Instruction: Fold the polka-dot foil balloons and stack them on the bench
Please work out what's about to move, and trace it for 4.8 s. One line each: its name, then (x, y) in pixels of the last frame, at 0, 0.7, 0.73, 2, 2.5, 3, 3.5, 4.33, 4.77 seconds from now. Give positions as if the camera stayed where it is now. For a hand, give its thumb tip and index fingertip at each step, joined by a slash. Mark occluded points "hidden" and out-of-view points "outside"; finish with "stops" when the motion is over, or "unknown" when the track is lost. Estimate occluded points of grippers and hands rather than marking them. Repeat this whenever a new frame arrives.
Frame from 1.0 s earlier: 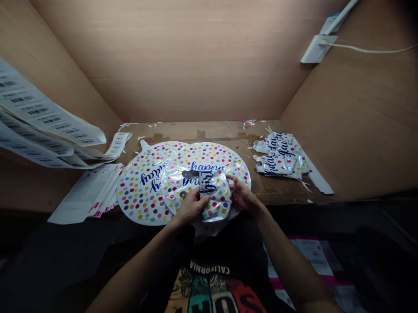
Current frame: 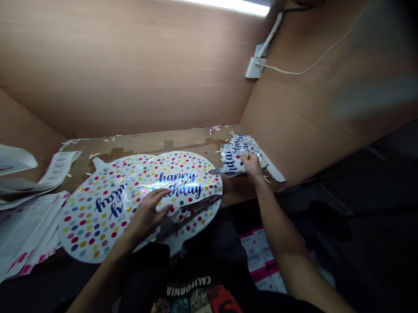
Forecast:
polka-dot foil birthday balloon: (180, 190) (172, 198) (170, 196) (170, 177) (171, 176) (195, 198) (195, 198) (170, 190) (178, 201)
left hand: (172, 205)/(173, 192) (164, 208)/(168, 203) (164, 200)/(168, 194) (135, 179)/(135, 184) (159, 184)/(154, 175) (173, 183)/(163, 179) (176, 194)/(177, 181) (145, 211)/(155, 201) (152, 217)/(151, 223)
right hand: (236, 157)/(237, 159) (213, 196)/(206, 181) (211, 194)/(207, 183) (209, 167)/(212, 170) (208, 168)/(210, 167) (240, 192)/(242, 194) (211, 185)/(211, 161) (211, 190)/(206, 191) (210, 195)/(213, 199)

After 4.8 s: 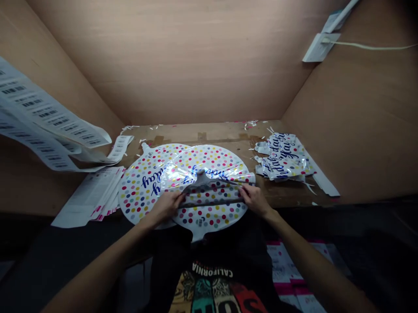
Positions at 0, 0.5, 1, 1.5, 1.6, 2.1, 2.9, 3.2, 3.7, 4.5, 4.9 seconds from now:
polka-dot foil birthday balloon: (212, 191) (213, 190) (220, 188) (214, 194) (216, 200) (225, 196) (281, 159) (279, 153) (272, 141) (269, 146) (269, 146)
polka-dot foil birthday balloon: (210, 174) (210, 174) (210, 174) (210, 174) (210, 174) (210, 174) (210, 174) (210, 174) (219, 175) (212, 160) (215, 160)
bunch of folded foil balloons: (284, 156) (284, 156) (284, 156) (284, 156) (284, 156) (284, 156) (284, 156) (286, 148) (279, 138) stops
left hand: (183, 199)/(182, 205) (213, 191)/(211, 190) (211, 189)/(211, 188) (215, 198)/(214, 195) (213, 199)/(212, 193) (217, 202)/(220, 191) (207, 210)/(216, 208) (198, 224)/(208, 207) (216, 208)/(216, 199) (208, 165)/(206, 159) (189, 162)/(182, 164)
right hand: (239, 191)/(241, 196) (244, 185)/(247, 184) (229, 186)/(230, 186) (227, 180)/(222, 180) (224, 194)/(220, 189) (226, 186)/(222, 186) (267, 166)/(272, 158) (267, 162)/(269, 154) (259, 145)/(261, 136) (219, 146)/(224, 148) (244, 158)/(248, 162)

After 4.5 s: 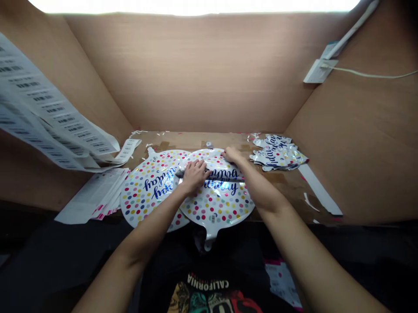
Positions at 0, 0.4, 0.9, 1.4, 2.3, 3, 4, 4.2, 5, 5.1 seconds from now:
polka-dot foil birthday balloon: (213, 168) (213, 167) (216, 167) (232, 172) (232, 183) (221, 195) (226, 210) (219, 202) (266, 169) (273, 163)
left hand: (209, 172)/(207, 167) (191, 169)/(184, 170) (202, 173)/(201, 165) (200, 167)/(195, 162) (194, 192)/(199, 192) (207, 193)/(204, 189) (220, 212)/(217, 212) (215, 204)/(215, 199) (210, 209)/(213, 199) (209, 212)/(212, 209)
right hand: (222, 155)/(226, 157) (246, 169)/(249, 173) (248, 171)/(251, 177) (270, 182)/(275, 184) unknown

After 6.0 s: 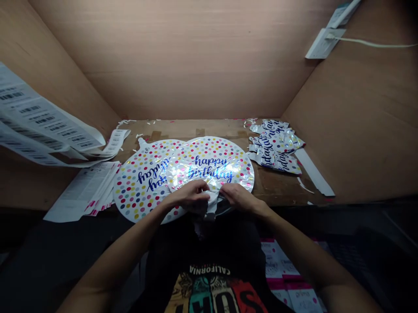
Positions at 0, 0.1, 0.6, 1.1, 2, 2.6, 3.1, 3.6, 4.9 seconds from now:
polka-dot foil birthday balloon: (210, 174) (208, 174) (207, 178) (208, 177) (211, 159) (222, 158) (227, 176) (221, 149) (221, 177)
left hand: (209, 198)/(208, 196) (206, 199)/(209, 190) (200, 201)/(205, 173) (189, 180)/(197, 169) (180, 166)/(179, 165) (195, 158)/(189, 150) (214, 170)/(209, 165) (192, 158)/(187, 161) (215, 175)/(213, 177)
right hand: (220, 192)/(222, 199) (222, 190)/(223, 195) (224, 164)/(231, 170) (222, 172)/(222, 174) (245, 172)/(242, 174) (259, 163)/(262, 166) (263, 178)/(267, 179) unknown

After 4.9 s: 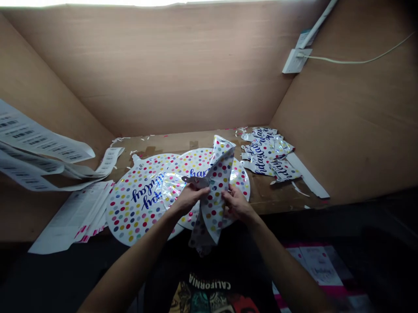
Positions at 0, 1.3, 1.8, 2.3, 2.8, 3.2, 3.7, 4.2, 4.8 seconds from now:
polka-dot foil birthday balloon: (216, 190) (217, 202) (265, 157) stops
polka-dot foil birthday balloon: (199, 176) (199, 176) (199, 176) (206, 188) (206, 167) (205, 166) (228, 189) (235, 178) (215, 195)
left hand: (211, 188)/(210, 190) (214, 215)/(212, 194) (203, 222)/(202, 214) (204, 193)/(198, 201) (196, 173)/(192, 168) (193, 174)/(186, 165) (206, 176)/(196, 170) (204, 177)/(206, 178) (189, 198)/(185, 201)
right hand: (223, 190)/(219, 186) (223, 193)/(218, 193) (281, 162)/(287, 156) (229, 196)/(227, 194) (220, 156)/(227, 157) (233, 158)/(236, 160) (264, 188)/(267, 189) (253, 168)/(249, 156) (239, 194)/(241, 197)

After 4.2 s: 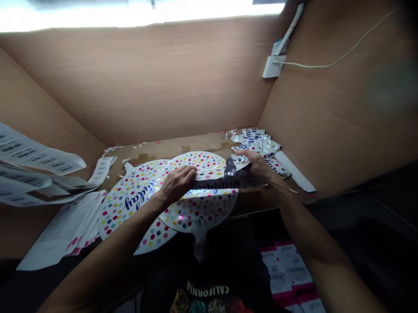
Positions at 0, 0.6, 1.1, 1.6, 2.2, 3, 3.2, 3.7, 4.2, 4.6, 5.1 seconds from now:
polka-dot foil birthday balloon: (219, 178) (205, 197) (206, 193) (212, 214) (204, 219) (256, 159) (252, 159) (248, 159) stops
polka-dot foil birthday balloon: (199, 198) (199, 198) (199, 198) (199, 198) (199, 198) (199, 198) (195, 186) (197, 184) (200, 170) (205, 165) (208, 198)
left hand: (193, 180)/(195, 181) (181, 202)/(178, 206) (208, 192)/(208, 191) (198, 195)/(199, 194) (198, 210)/(202, 210) (198, 222)/(199, 215) (197, 219)/(195, 216) (194, 183)/(191, 192) (182, 175)/(178, 169) (182, 176)/(176, 168) (199, 188)/(193, 183)
right hand: (240, 168)/(236, 157) (230, 194)/(233, 197) (234, 189)/(237, 185) (219, 193)/(221, 194) (219, 199)/(218, 195) (271, 153)/(279, 153) (260, 166)/(263, 159) (217, 190)/(215, 193) (212, 159)/(219, 159) (234, 155)/(238, 157) (243, 187)/(250, 186)

